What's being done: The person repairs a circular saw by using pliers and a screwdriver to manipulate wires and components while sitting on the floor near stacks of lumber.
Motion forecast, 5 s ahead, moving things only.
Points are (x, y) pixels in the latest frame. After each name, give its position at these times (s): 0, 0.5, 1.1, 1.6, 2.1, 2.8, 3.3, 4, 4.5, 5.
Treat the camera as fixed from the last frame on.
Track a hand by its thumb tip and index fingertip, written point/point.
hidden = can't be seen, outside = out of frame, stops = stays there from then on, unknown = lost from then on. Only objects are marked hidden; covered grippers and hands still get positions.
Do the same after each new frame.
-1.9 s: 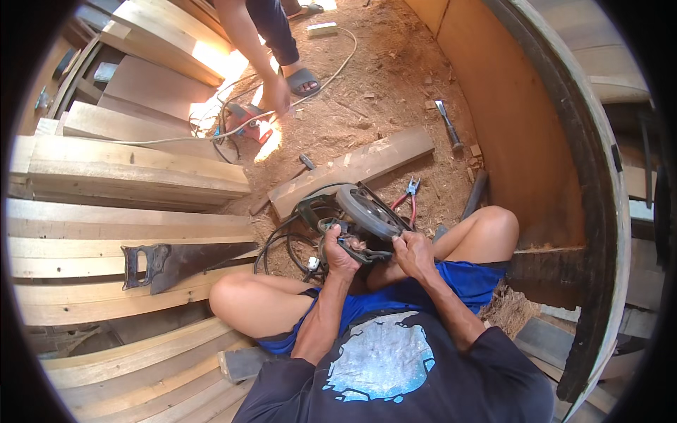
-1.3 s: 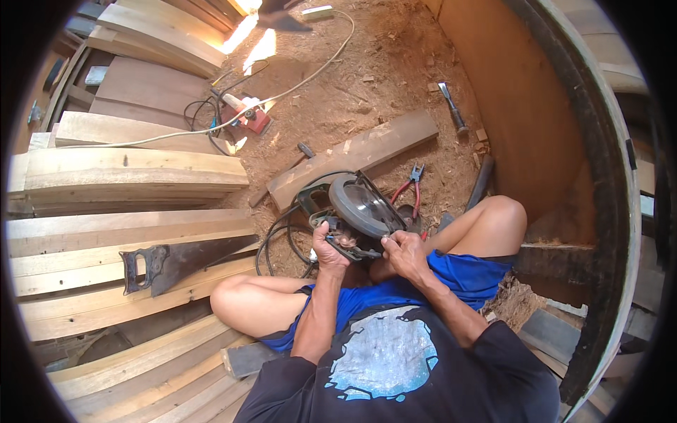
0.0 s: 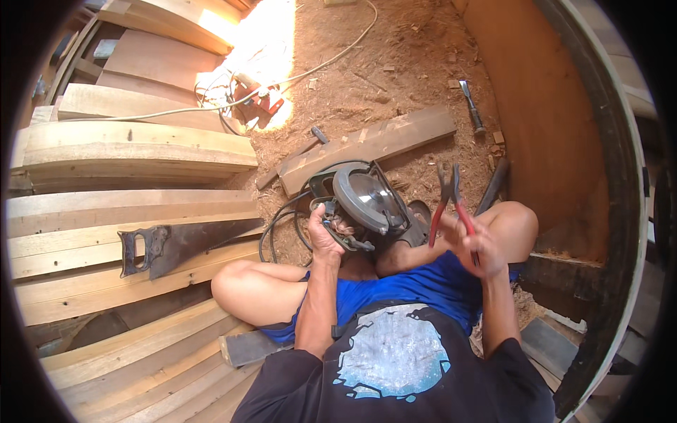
red-handled pliers: (451, 204) (410, 266) (417, 263) (415, 268) (417, 266) (421, 263) (413, 268) stops
left hand: (319, 203)/(332, 207) (319, 199)/(333, 203) (331, 200)/(343, 205) (335, 200)/(346, 207) stops
right hand: (462, 237)/(453, 224) (426, 298)/(420, 293) (431, 292)/(426, 288) (428, 289)/(425, 284) (425, 290)/(422, 287) (431, 289)/(424, 288) (426, 287)/(418, 285) (431, 282)/(419, 283) (424, 285)/(418, 285) (430, 284)/(418, 286)

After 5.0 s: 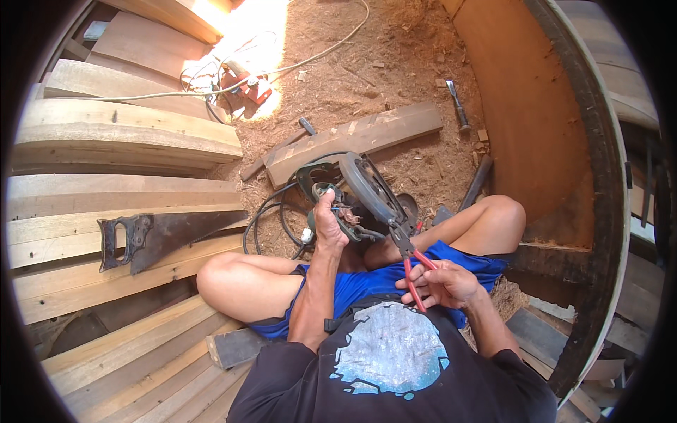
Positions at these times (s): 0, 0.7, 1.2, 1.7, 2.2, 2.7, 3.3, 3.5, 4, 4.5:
circular saw: (354, 196) (354, 196) (355, 195) (353, 195) (355, 196) (355, 197) (357, 198) (356, 199) (352, 199) (359, 217)
red-handled pliers: (409, 258) (408, 255) (409, 255) (407, 257) (410, 255) (406, 257) (409, 256) (409, 256) (437, 226) (417, 181)
left hand: (327, 189)/(336, 198) (327, 189)/(336, 196) (329, 189)/(336, 195) (328, 189)/(336, 197) (329, 189)/(336, 197) (330, 188)/(335, 195) (335, 190)/(339, 195) (336, 189)/(339, 194) (321, 188)/(333, 196) (348, 194)/(357, 198)
right hand: (426, 273)/(414, 275) (420, 276)/(412, 278) (420, 271)/(409, 273) (426, 269)/(417, 273) (424, 274)/(415, 275) (419, 274)/(415, 278) (415, 276)/(412, 283) (414, 275)/(411, 285) (445, 244)/(445, 252) (418, 176)/(423, 176)

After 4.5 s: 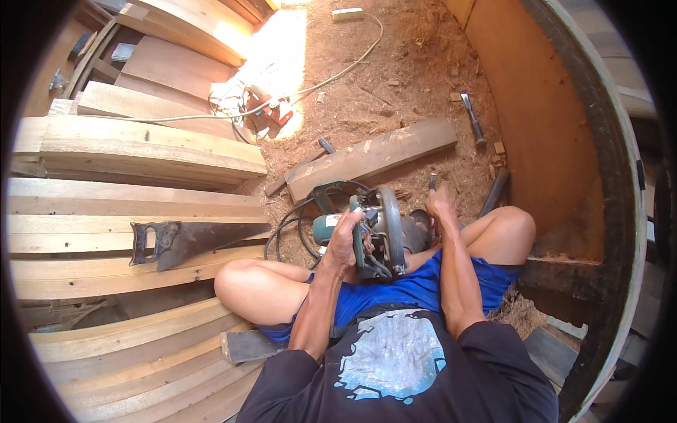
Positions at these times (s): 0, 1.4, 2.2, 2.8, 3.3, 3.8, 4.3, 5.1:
circular saw: (368, 231) (467, 252) (460, 251) (464, 251) (473, 244) (460, 254) (465, 248) (465, 249)
left hand: (357, 208)/(367, 213) (444, 164)/(451, 188) (444, 181)/(447, 197) (427, 218)/(430, 204) (458, 186)/(461, 176) (481, 200)/(476, 199) (479, 199)/(478, 191) (448, 193)/(458, 190)
right hand: (433, 191)/(439, 190) (508, 250)/(514, 230) (467, 214)/(478, 203) (475, 216)/(479, 209) (518, 264)/(515, 237) (511, 259)/(507, 243) (500, 220)/(495, 218) (501, 217)/(499, 204)

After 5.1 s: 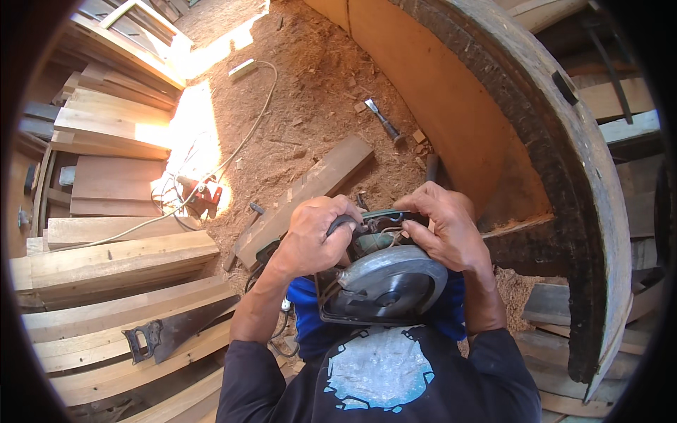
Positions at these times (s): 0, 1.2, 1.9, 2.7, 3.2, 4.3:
circular saw: (381, 272) (374, 275) (380, 278) (341, 271) (325, 272) (317, 274)
left hand: (344, 227)/(353, 219) (354, 227)/(360, 211) (355, 258)/(367, 214) (305, 302)/(311, 257) (306, 306)/(310, 262) (278, 292)/(284, 243)
right hand: (409, 225)/(401, 213) (412, 242)/(401, 234) (519, 178)/(506, 159) (376, 225)/(377, 226) (386, 228)/(384, 225) (386, 247)/(388, 241)

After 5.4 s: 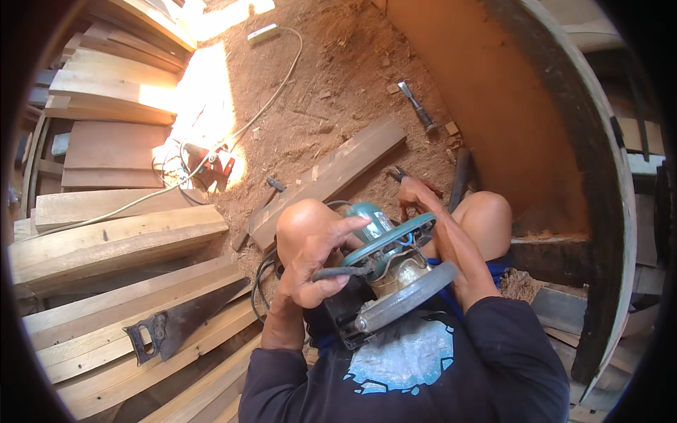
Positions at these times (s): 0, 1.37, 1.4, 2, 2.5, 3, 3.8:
circular saw: (389, 275) (428, 265) (428, 265) (432, 277) (418, 271) (407, 235) (362, 215)
red and black screwdriver: hidden (470, 242) (469, 240) (495, 198) (464, 207) (525, 163) (461, 140)
left hand: (341, 286)/(361, 223) (413, 227)/(410, 201) (412, 226)/(413, 202) (397, 232)/(424, 203) (419, 240)/(427, 226) (326, 220)/(336, 171) (277, 239)/(281, 198)
right hand: (398, 192)/(397, 195) (499, 267)/(488, 244) (498, 266)/(488, 244) (500, 233)/(499, 212) (474, 233)/(471, 224) (516, 181)/(511, 171) (470, 161)/(449, 148)

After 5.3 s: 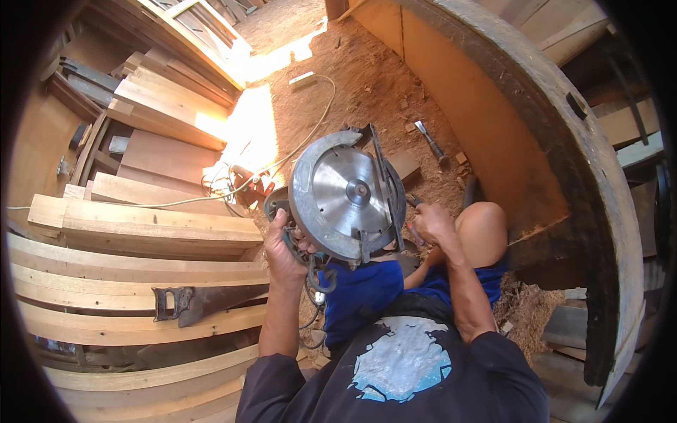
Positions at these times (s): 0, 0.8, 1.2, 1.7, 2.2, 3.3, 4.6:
circular saw: (341, 201) (353, 188) (357, 191) (338, 196) (306, 221) (327, 157) (333, 163)
red-handled pliers: (414, 201) (414, 201) (414, 201) (414, 201) (414, 201) (427, 257) (398, 264)
red and black screwdriver: (416, 235) (443, 223) stops
left hand: (277, 208)/(295, 216) (295, 210)/(313, 219) (302, 218)/(320, 218) (282, 227)/(297, 233) (258, 267)/(267, 248) (279, 199)/(288, 204) (289, 202)/(296, 211)
right hand: (420, 218)/(421, 212) (387, 246)/(375, 261) (389, 249)/(392, 259) (440, 170)/(446, 176) (418, 229)/(422, 226) (457, 299)/(433, 293) (425, 297)/(411, 292)

